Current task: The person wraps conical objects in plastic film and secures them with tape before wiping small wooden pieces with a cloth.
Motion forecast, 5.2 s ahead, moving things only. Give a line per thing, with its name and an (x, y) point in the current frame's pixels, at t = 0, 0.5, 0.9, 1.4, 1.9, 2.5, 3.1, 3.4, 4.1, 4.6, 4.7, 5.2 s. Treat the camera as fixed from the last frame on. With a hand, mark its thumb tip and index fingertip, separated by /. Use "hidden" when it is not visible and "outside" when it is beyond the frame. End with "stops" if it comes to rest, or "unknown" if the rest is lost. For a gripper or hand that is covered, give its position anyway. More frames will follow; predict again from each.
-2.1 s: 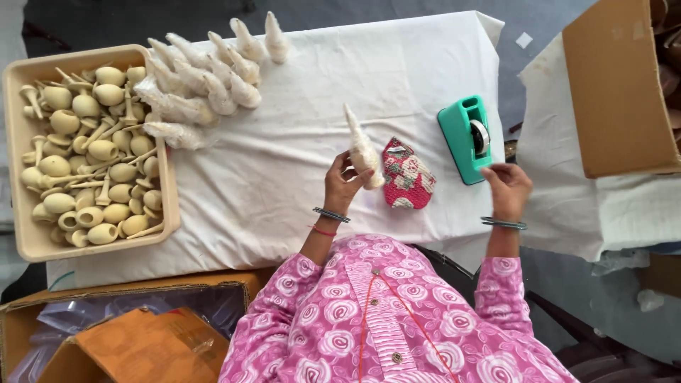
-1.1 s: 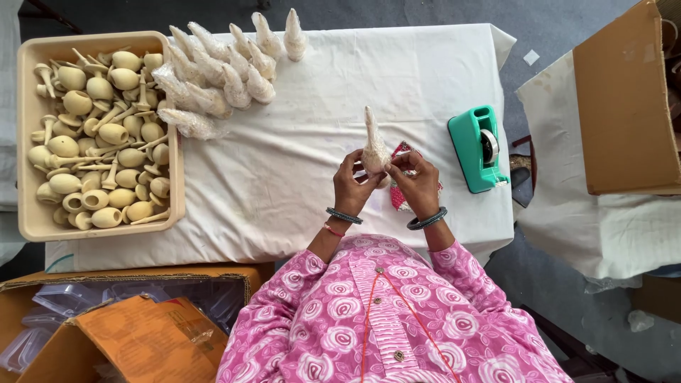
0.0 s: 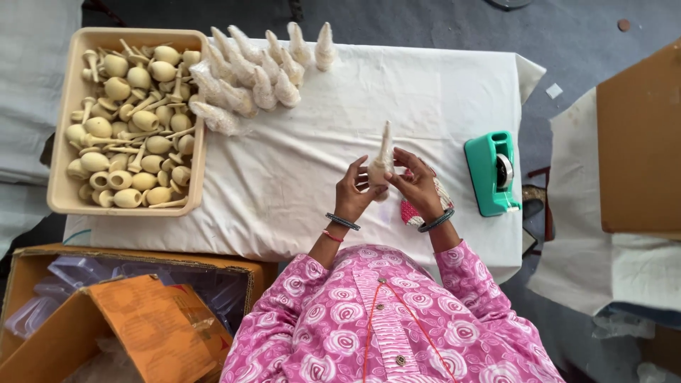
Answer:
plastic-wrapped wooden cone: (382, 165) (376, 165) (371, 167) (366, 167) (361, 162) (359, 153) (356, 81) (324, 60) (308, 52) (314, 58) (315, 62) (318, 79)
left hand: (386, 187)/(365, 155) (384, 186)/(367, 152) (385, 190)/(365, 157) (381, 187)/(364, 165) (376, 176)/(355, 158) (376, 174)/(356, 153) (342, 190)/(342, 197) (341, 188)/(342, 198) (341, 188)/(343, 199) (341, 189)/(343, 200) (340, 189)/(342, 201) (331, 188)/(335, 201)
right hand: (386, 174)/(393, 151) (374, 178)/(379, 157) (374, 180)/(375, 159) (373, 180)/(372, 161) (366, 180)/(370, 139) (364, 173)/(365, 152) (358, 102)/(367, 82) (328, 84)/(339, 64) (320, 83)/(330, 58) (325, 85)/(333, 69) (326, 87)/(333, 68) (400, 170)/(402, 164)

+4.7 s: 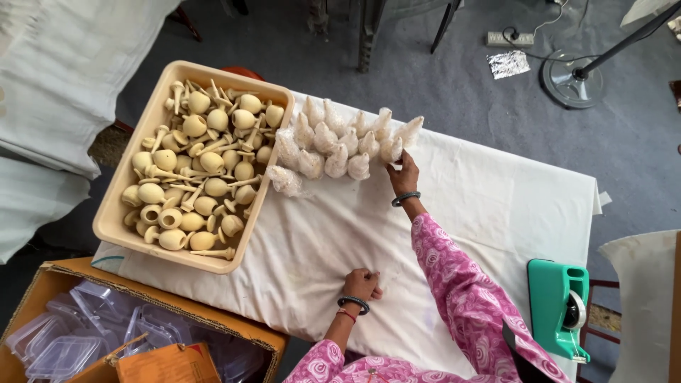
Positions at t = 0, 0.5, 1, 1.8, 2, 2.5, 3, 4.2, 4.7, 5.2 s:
plastic-wrapped wooden cone: (390, 150) (389, 165) stops
red floral cloth: (467, 320) (467, 320) (472, 306) (472, 307) (469, 310) (470, 306) (479, 309) (482, 372) (476, 343) (480, 322)
small round wooden pot: hidden hidden hidden hidden hidden (218, 183) (367, 255) hidden (454, 299) (444, 284)
left hand: (378, 271)/(377, 284) (367, 264)/(369, 278) (360, 248)/(356, 250) (229, 176)/(208, 166) (230, 166)/(209, 152) (233, 182)/(212, 167) (357, 237)/(365, 238) (427, 277)/(424, 269) (444, 292)/(447, 280) (427, 270)/(430, 272)
right hand: (386, 163)/(398, 147) (444, 267)/(447, 260) (452, 298)/(461, 279) (462, 308)/(475, 295) (460, 313)/(474, 299) (458, 311)/(473, 297) (469, 298)/(476, 286) (446, 340)/(457, 319) (458, 287)/(445, 288) (466, 279)/(460, 273)

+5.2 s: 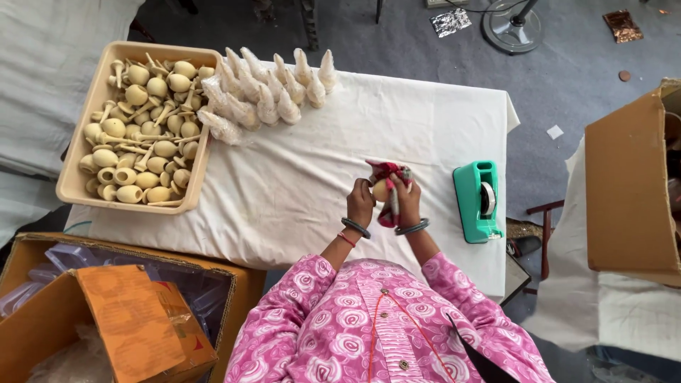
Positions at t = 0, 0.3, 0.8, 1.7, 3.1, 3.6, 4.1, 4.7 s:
red floral cloth: (390, 187) (389, 187) (378, 195) (394, 203) (406, 197) (392, 208) (399, 202) (392, 190)
small round wooden pot: (381, 189) (388, 202) (366, 177) (384, 182) (376, 184) (382, 187) (381, 191) (381, 196)
left hand: (366, 182)/(372, 185) (373, 188)/(372, 181) (362, 186)/(371, 185) (396, 193)/(382, 171) (383, 187)/(374, 175) (393, 198)/(378, 178) (390, 206)/(383, 174) (382, 206)/(383, 185)
right hand: (394, 175)/(390, 173) (387, 173)/(381, 172) (370, 194)/(376, 179) (391, 196)/(391, 181) (405, 189)/(406, 182) (382, 201)/(388, 186) (399, 191)/(393, 193) (394, 201)/(395, 188)

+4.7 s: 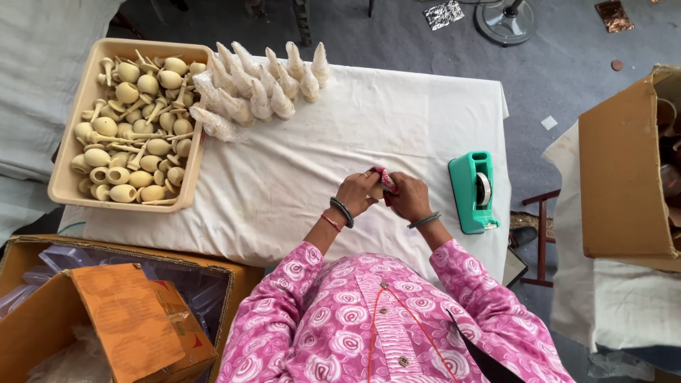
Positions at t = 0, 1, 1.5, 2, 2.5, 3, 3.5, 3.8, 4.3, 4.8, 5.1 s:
red floral cloth: (386, 182) (385, 209) (389, 202) (401, 190) (386, 198) (389, 204) (393, 193) (383, 201) (385, 208) (389, 218) (395, 207)
small round wooden pot: (376, 188) (381, 184) (383, 183) (376, 180) (376, 189) (378, 184) (367, 184) (371, 192) (348, 171) (345, 182) (375, 190)
left hand: (377, 199)/(378, 178) (387, 190)/(376, 175) (393, 195)/(381, 175) (378, 186)/(370, 165) (381, 192)/(377, 180) (376, 184)/(383, 176) (377, 193)/(367, 172) (374, 206)/(370, 184) (357, 176)/(349, 164) (355, 186)/(339, 173) (385, 197)/(372, 178)
right hand: (388, 193)/(389, 181) (378, 200)/(383, 186) (379, 199)/(386, 182) (394, 190)/(399, 178) (378, 199)/(385, 172) (377, 197)/(385, 183) (388, 183)/(394, 170) (376, 185)/(377, 179) (380, 192)/(381, 189) (380, 218)/(387, 196) (381, 205)/(378, 174)

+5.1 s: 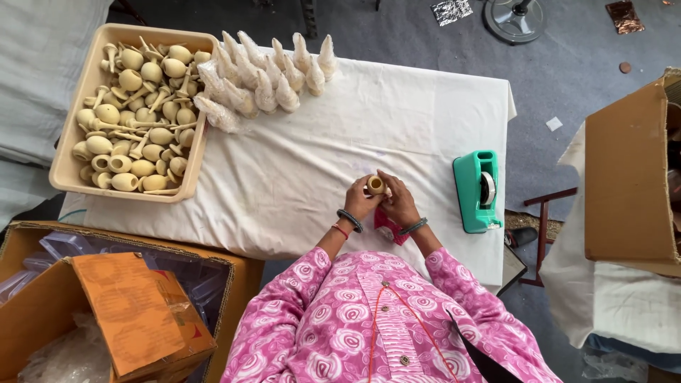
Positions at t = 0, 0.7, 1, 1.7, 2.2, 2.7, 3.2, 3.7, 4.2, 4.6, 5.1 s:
red floral cloth: (389, 223) (389, 223) (389, 223) (389, 223) (389, 223) (389, 223) (395, 196) (367, 225) (378, 224) stops
small round wooden pot: (375, 186) (403, 153) (402, 152) (390, 161) stops
pointed wooden stick lid: hidden hidden hidden hidden hidden hidden (262, 154) (313, 177) (365, 200) (368, 199) (372, 202)
left hand: (385, 193)/(372, 174) (329, 201)/(327, 196) (322, 204)/(322, 200) (206, 157)/(204, 155) (178, 152)/(178, 150) (206, 139)/(202, 141) (244, 160)/(248, 163) (362, 202)/(357, 204) (373, 200)/(373, 201) stops
right hand: (380, 202)/(378, 170) (395, 157)/(411, 141) (400, 159)/(411, 145) (390, 206)/(397, 190) (387, 205)/(394, 191) (386, 210)/(393, 196) (395, 202)/(397, 192) (362, 214)/(364, 199) (372, 215)/(375, 202) (374, 220)/(377, 204) (378, 215)/(381, 200)

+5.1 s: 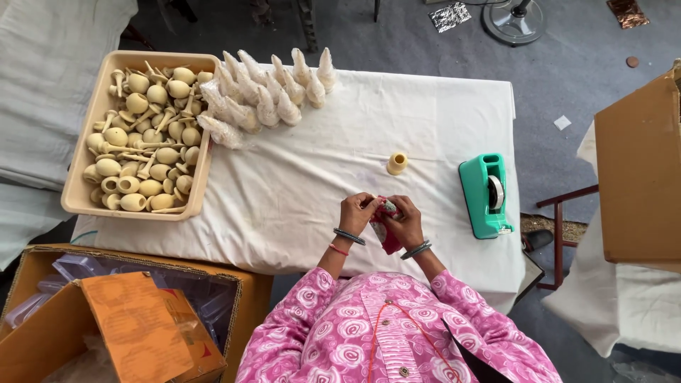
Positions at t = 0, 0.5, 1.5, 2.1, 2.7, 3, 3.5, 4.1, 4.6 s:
red floral cloth: (387, 222) (395, 222) (387, 220) (383, 212) (415, 207) (430, 213) stops
pointed wooden stick lid: (378, 201) (379, 202) (368, 191) (378, 195) (374, 202) (389, 198) (403, 153) (402, 150) (407, 151)
left hand: (380, 199)/(379, 201) (379, 197)/(384, 196) (374, 194)/(377, 191) (379, 204)/(376, 198) (376, 211)/(371, 203) (390, 207)/(379, 188) (375, 205)/(371, 196) (374, 208)/(372, 202) (380, 202)/(370, 187)
right hand: (384, 214)/(387, 198) (392, 203)/(385, 202) (389, 198)/(388, 197) (378, 197)/(380, 189) (412, 183)/(420, 189) (389, 201)/(391, 188) (406, 153)/(405, 149) (402, 150)/(402, 146) (394, 168)/(403, 149)

